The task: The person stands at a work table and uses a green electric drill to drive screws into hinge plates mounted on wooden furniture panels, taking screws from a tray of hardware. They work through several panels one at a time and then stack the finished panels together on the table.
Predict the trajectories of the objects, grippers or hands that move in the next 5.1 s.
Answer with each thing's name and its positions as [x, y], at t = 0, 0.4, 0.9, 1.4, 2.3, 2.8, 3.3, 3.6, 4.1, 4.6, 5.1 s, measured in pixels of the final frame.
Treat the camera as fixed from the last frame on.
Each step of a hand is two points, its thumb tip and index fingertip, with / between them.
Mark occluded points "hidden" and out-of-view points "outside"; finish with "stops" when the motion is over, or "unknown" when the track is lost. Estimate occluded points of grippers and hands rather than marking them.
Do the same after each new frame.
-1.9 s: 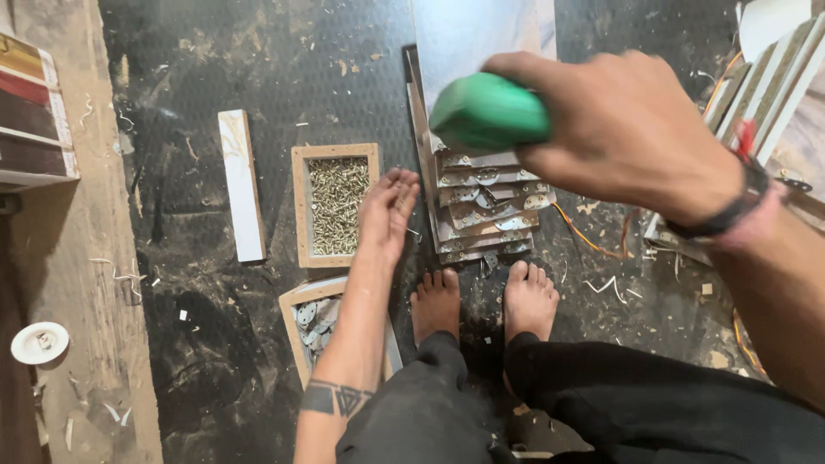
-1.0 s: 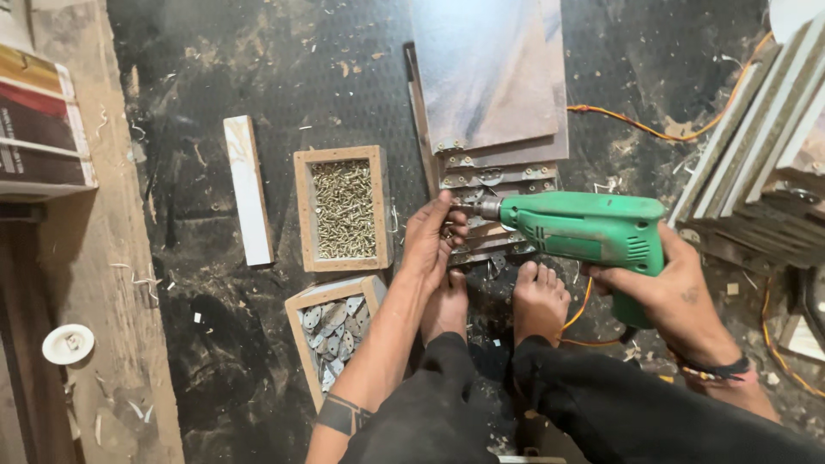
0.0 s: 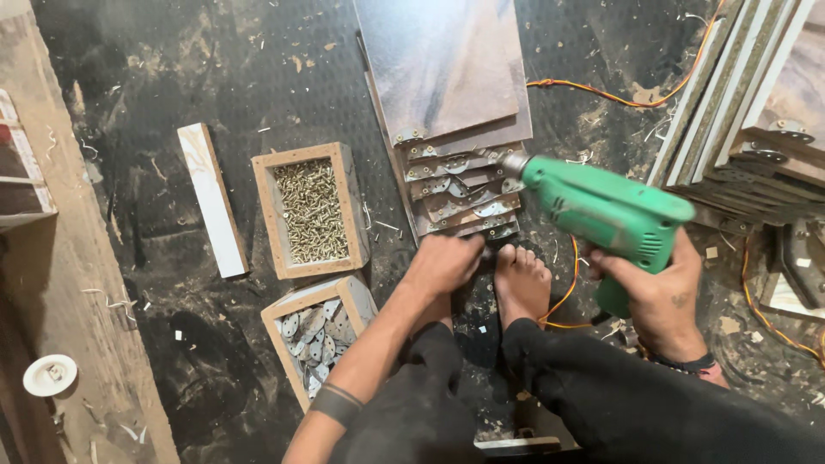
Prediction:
green electric drill: [606, 214] [668, 193] [634, 177] [588, 140] [549, 132] [553, 148] [565, 161] [574, 162] [594, 185] [588, 192] [652, 159]
half-round metal hinge plate: hidden [509, 133] [504, 128] [497, 129] [487, 139] [482, 145] [494, 141] stops
left hand: [475, 252]/[475, 242] [506, 147]/[496, 140] [490, 138]/[488, 128] [484, 139]/[477, 132] [476, 151]/[468, 136] [464, 156]/[459, 145] [433, 171]/[453, 167] [440, 168]/[456, 165] [429, 171]/[440, 180] [429, 170]/[441, 188] [450, 137]/[460, 166]
right hand: [605, 252]/[622, 211] [644, 231]/[671, 198] [632, 223]/[657, 171] [612, 193]/[629, 98] [599, 159]/[568, 88] [596, 175]/[560, 96] [594, 194]/[586, 120] [608, 208]/[607, 120] [617, 234]/[632, 171] [617, 242]/[628, 176] [665, 222]/[667, 167]

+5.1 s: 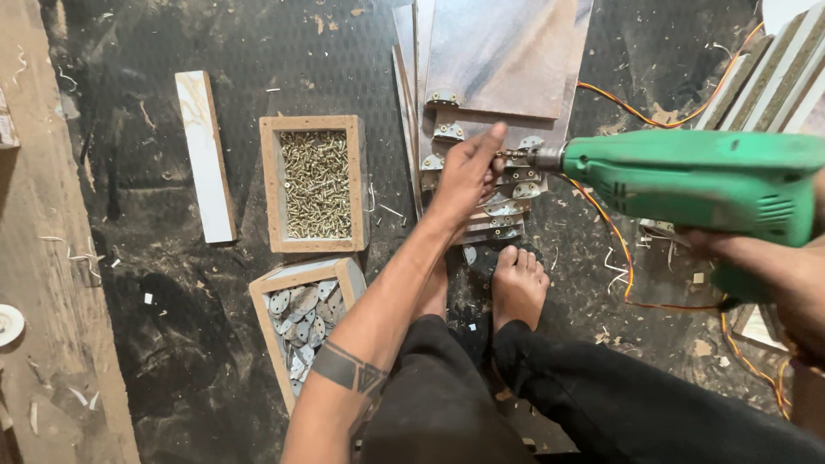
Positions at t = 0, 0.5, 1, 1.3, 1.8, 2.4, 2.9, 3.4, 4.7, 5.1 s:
green electric drill: [696, 183] [671, 147] [643, 123] [642, 122] [657, 101] [600, 159] [614, 192] [602, 176] [623, 256] [657, 250]
left hand: [497, 133]/[499, 163] [519, 149]/[533, 127] [504, 149]/[524, 122] [503, 148]/[523, 124] [629, 61]/[626, 63] [492, 124]/[502, 119] [440, 218]/[448, 210] [440, 205]/[460, 196] [460, 183]/[467, 203] [479, 179]/[484, 181]
right hand: [700, 245]/[708, 193] [689, 202]/[711, 116] [658, 175]/[672, 85] [653, 167]/[668, 79] [667, 160]/[680, 58] [642, 179]/[622, 119] [684, 188]/[587, 160] [698, 129]/[580, 145] [635, 306]/[645, 255] [658, 306]/[661, 259]

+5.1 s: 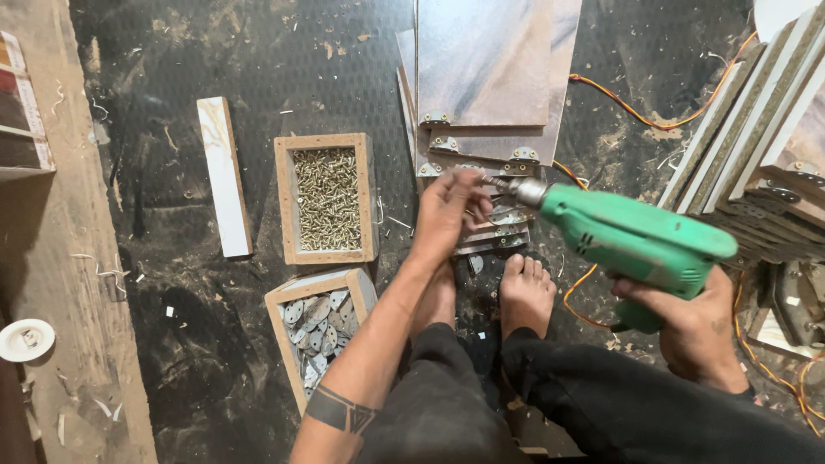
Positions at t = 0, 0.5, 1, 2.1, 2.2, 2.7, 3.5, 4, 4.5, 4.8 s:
green electric drill: [634, 240] [705, 222] [727, 188] [620, 53] [603, 56] [593, 87] [624, 105] [645, 160] [675, 230] [641, 250]
half-round metal hinge plate: hidden hidden [532, 112] [528, 121] [529, 118] [525, 123] [520, 133] stops
left hand: [474, 182]/[479, 184] [494, 160]/[491, 150] [526, 124]/[525, 108] [521, 128]/[518, 114] [520, 128]/[518, 116] [512, 133]/[510, 118] [429, 187]/[430, 167] [339, 244]/[330, 237] [335, 239]/[327, 241] [402, 214]/[395, 198]
right hand: [638, 290]/[639, 248] [678, 265]/[686, 240] [703, 233]/[723, 201] [665, 110]/[660, 40] [660, 107]/[652, 50] [665, 106]/[657, 70] [653, 116]/[590, 68] [662, 218]/[686, 119] [667, 280]/[701, 229] [650, 302]/[674, 238]

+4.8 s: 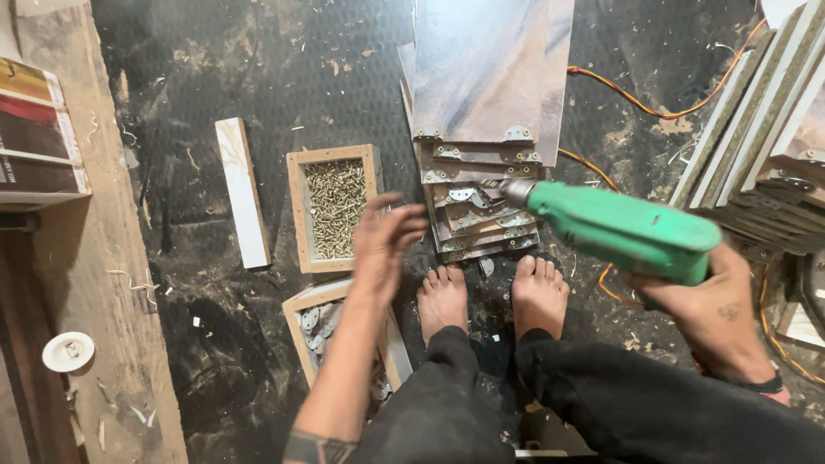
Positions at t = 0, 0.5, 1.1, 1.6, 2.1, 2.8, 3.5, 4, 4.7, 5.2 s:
green electric drill: [621, 232] [604, 239] [645, 125] [617, 149] [621, 148] [601, 87] [569, 82] [584, 65] [571, 75] [546, 89]
left hand: [404, 211]/[398, 198] [456, 200]/[464, 194] [481, 117]/[497, 113] [458, 121]/[472, 117] [467, 125]/[480, 121] [486, 142]/[507, 124] [479, 136]/[497, 118] unknown
right hand: [631, 279]/[651, 220] [621, 285]/[631, 223] [660, 192]/[667, 131] [623, 202]/[649, 145] [637, 202]/[655, 135] [635, 135]/[619, 56] [599, 122]/[574, 57] [597, 108]/[591, 75] [601, 92]/[613, 69] [602, 110]/[561, 39]

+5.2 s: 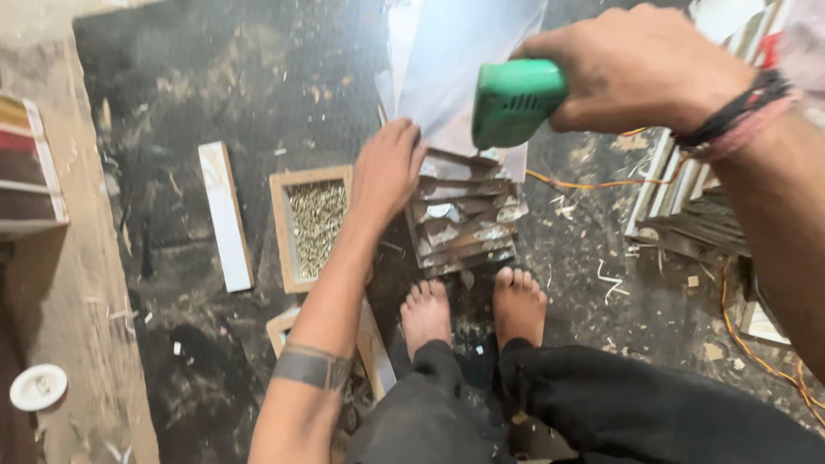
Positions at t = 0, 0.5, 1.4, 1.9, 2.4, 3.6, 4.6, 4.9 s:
green electric drill: [516, 101] [604, 105] [639, 308] [588, 261] [595, 265] stops
white laminated wood strip: [226, 217] [226, 217] [226, 217] [222, 213] [362, 165] [613, 199] [544, 177] [544, 177]
wooden tray of brass screws: [316, 229] [316, 229] [316, 229] [316, 229] [316, 229] [281, 317] [258, 358] [258, 358]
wooden tray of hinge plates: [322, 361] [322, 361] [322, 361] [322, 361] [322, 361] [311, 463] outside outside
marble-patterned panel with hinges: [458, 71] [471, 58] [479, 58] stops
bunch of loose metal hinge plates: hidden hidden [461, 209] [461, 209] [461, 209] [461, 209] [500, 241] [485, 302]
left hand: [430, 137]/[418, 114] [428, 175]/[437, 150] [268, 235]/[234, 222] [251, 265]/[209, 253] [384, 268]/[357, 239] [267, 407]/[261, 387] [402, 278]/[405, 263] [411, 253]/[407, 235]
right hand: [565, 118]/[527, 59] [618, 150]/[607, 52] [502, 300]/[506, 290] [574, 281]/[582, 277] [491, 252]/[467, 222] [601, 227]/[611, 205] [485, 262]/[473, 242] [489, 256]/[480, 233]

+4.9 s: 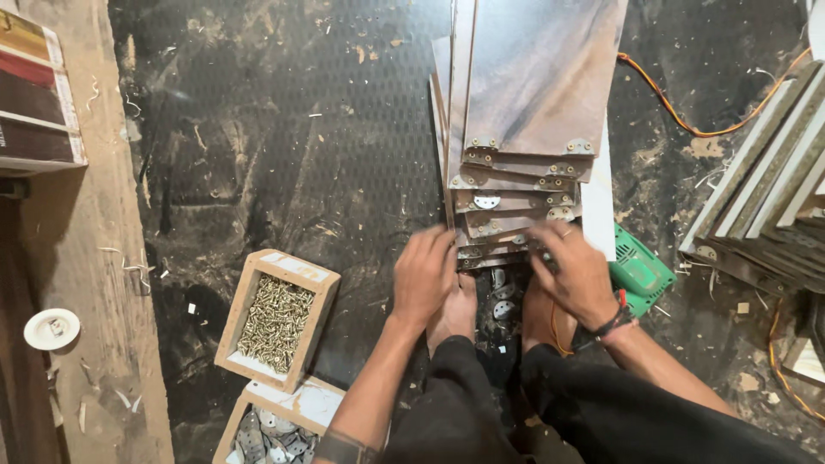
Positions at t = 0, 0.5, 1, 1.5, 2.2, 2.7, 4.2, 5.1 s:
white laminated wood strip: [599, 196] [599, 196] [621, 159] [625, 162] [625, 162] [625, 162] hidden hidden
marble-patterned panel with hinges: [541, 64] [541, 64] [541, 64] [541, 64] [541, 64] [661, 54] [288, 88] [66, 85]
marble-patterned panel with hinges: [531, 165] [531, 165] [531, 165] [531, 165] [531, 165] [657, 216] [351, 230] [123, 207]
half-round metal hinge plate: [579, 146] [579, 146] [579, 146] [579, 146] [579, 146] hidden [383, 214] [178, 190]
left hand: [456, 253]/[454, 235] [505, 214]/[500, 210] [544, 289]/[542, 279] [515, 417]/[518, 404] outside [570, 159]/[508, 84] [87, 195]/[39, 153] outside
right hand: [532, 263]/[525, 239] [563, 248]/[569, 226] [620, 227]/[642, 198] [601, 224]/[644, 189] outside [700, 50]/[716, 46] [194, 177]/[218, 148] outside

